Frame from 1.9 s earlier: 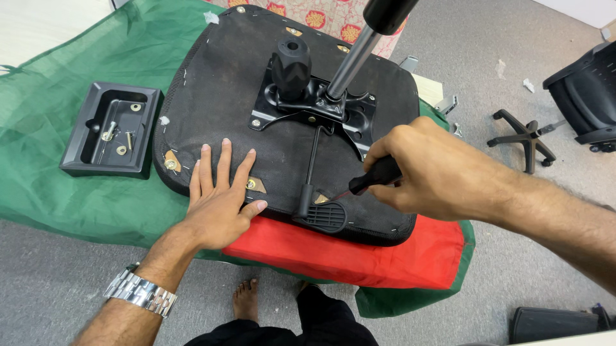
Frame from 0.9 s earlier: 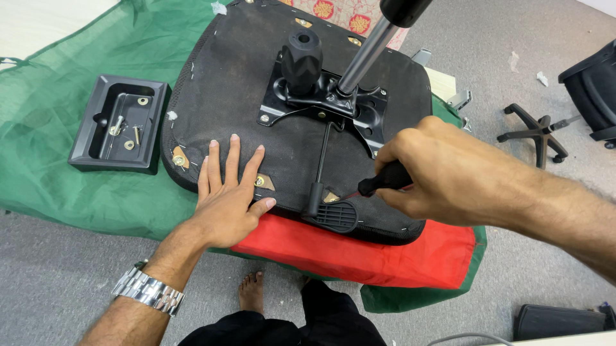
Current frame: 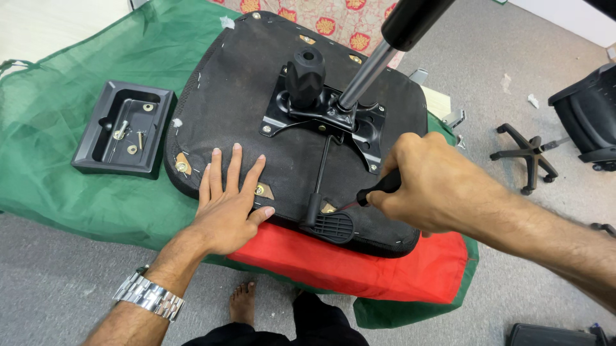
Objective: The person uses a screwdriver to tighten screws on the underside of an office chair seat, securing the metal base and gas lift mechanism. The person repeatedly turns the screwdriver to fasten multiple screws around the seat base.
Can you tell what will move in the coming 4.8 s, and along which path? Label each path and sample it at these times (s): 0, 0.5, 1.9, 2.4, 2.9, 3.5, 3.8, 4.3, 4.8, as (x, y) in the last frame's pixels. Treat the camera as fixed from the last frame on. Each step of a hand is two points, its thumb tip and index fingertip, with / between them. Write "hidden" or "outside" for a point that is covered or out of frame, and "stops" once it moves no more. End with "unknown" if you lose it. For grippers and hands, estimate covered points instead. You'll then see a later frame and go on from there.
black-handled screwdriver: (370, 194) (362, 200) (365, 192) (366, 188) (363, 186) (364, 191) (370, 198) (375, 196) (388, 205)
right hand: (382, 199)/(400, 195) (369, 216)/(385, 198) (365, 200)/(365, 172) (359, 199)/(363, 176) (353, 194)/(369, 179) (358, 199)/(372, 183) (379, 215)/(372, 195) (368, 210)/(378, 188) (389, 221)/(392, 205)

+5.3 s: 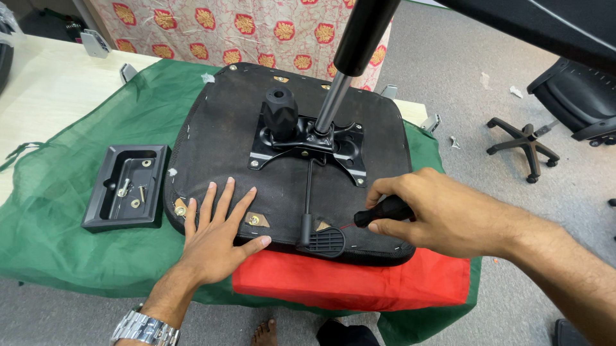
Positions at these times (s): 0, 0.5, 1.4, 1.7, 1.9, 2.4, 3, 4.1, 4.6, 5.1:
black-handled screwdriver: (372, 214) (372, 228) (371, 215) (370, 211) (367, 209) (366, 204) (368, 206) (384, 196) (372, 196) (366, 197)
right hand: (369, 231)/(375, 221) (389, 248)/(372, 228) (374, 222)/(379, 221) (350, 212)/(357, 212) (356, 210)/(368, 204) (353, 201)/(359, 178) (359, 215)/(358, 172) (381, 204)/(395, 171) (373, 208)/(380, 177) (369, 213)/(364, 188)

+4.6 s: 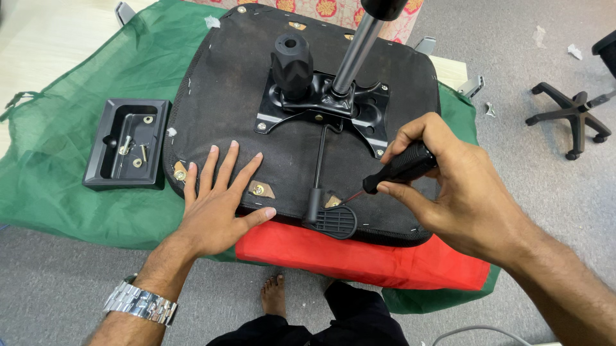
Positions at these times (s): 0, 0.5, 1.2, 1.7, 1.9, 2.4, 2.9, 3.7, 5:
black-handled screwdriver: (385, 176) (378, 177) (363, 169) (362, 172) (355, 171) (359, 175) (366, 173) (375, 187) (357, 188)
right hand: (384, 190)/(397, 154) (379, 196)/(376, 168) (359, 187)/(360, 152) (354, 187)/(367, 154) (345, 183)/(357, 150) (351, 185)/(363, 156) (342, 186)/(366, 160) (375, 196)/(376, 177) (355, 207)/(355, 190)

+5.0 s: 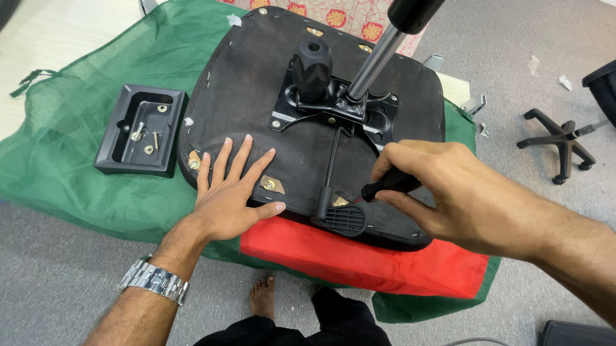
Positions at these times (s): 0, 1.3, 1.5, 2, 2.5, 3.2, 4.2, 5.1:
black-handled screwdriver: (380, 186) (320, 140) (301, 149) (292, 147) (293, 145) (285, 146) (188, 112) (161, 119)
left hand: (283, 209)/(271, 153) (280, 212)/(272, 152) (279, 213)/(271, 153) (279, 212)/(272, 154) (278, 213)/(271, 153) (278, 213)/(270, 154) (188, 176)/(182, 167) (193, 177)/(179, 176)
right hand: (378, 205)/(378, 189) (324, 140)/(332, 121) (291, 155)/(295, 133) (287, 154)/(290, 133) (294, 153)/(298, 132) (266, 146)/(290, 137) (206, 119)/(174, 100) (182, 125)/(150, 115)

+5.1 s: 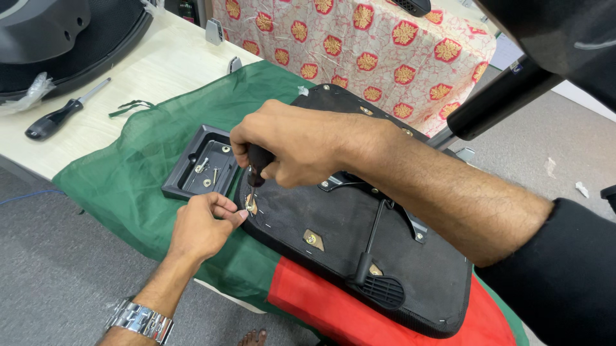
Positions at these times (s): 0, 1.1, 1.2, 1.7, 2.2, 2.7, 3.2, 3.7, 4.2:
black-handled screwdriver: (256, 169) (319, 208) (337, 211) (510, 220) (492, 223) (483, 218) (480, 215) stops
left hand: (244, 216)/(231, 212) (242, 213)/(236, 204) (250, 207)/(245, 197) (323, 280)/(327, 210) stops
right hand: (270, 177)/(249, 165) (321, 218)/(327, 205) (349, 227)/(358, 214) (508, 224)/(525, 213) (488, 228)/(509, 211) (479, 223)/(494, 206) (477, 222)/(489, 201) (474, 221)/(485, 199) (471, 215)/(490, 207)

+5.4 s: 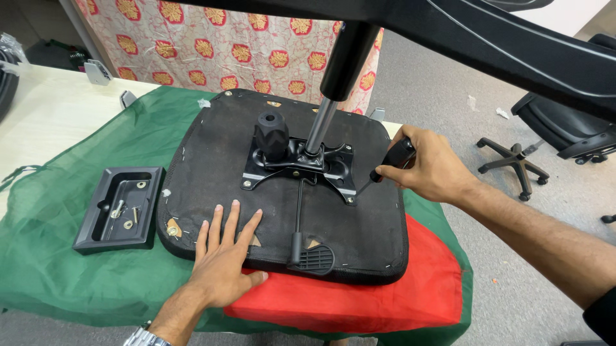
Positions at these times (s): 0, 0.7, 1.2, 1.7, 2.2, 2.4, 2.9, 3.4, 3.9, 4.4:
black-handled screwdriver: (386, 165) (379, 162) (373, 165) (271, 154) (261, 154) (259, 154) (256, 156) (245, 138) (253, 127) (258, 120)
left hand: (266, 280)/(259, 211) (262, 281)/(257, 213) (254, 273)/(255, 212) (241, 241)/(209, 191) (240, 243)/(211, 193) unknown
right hand: (382, 171)/(395, 157) (378, 167)/(387, 152) (365, 172)/(377, 156) (266, 161)/(280, 138) (254, 162)/(269, 141) (253, 163)/(265, 140) (248, 165)/(257, 144) (225, 147)/(264, 129) (238, 135)/(263, 125) (243, 138)/(245, 105)

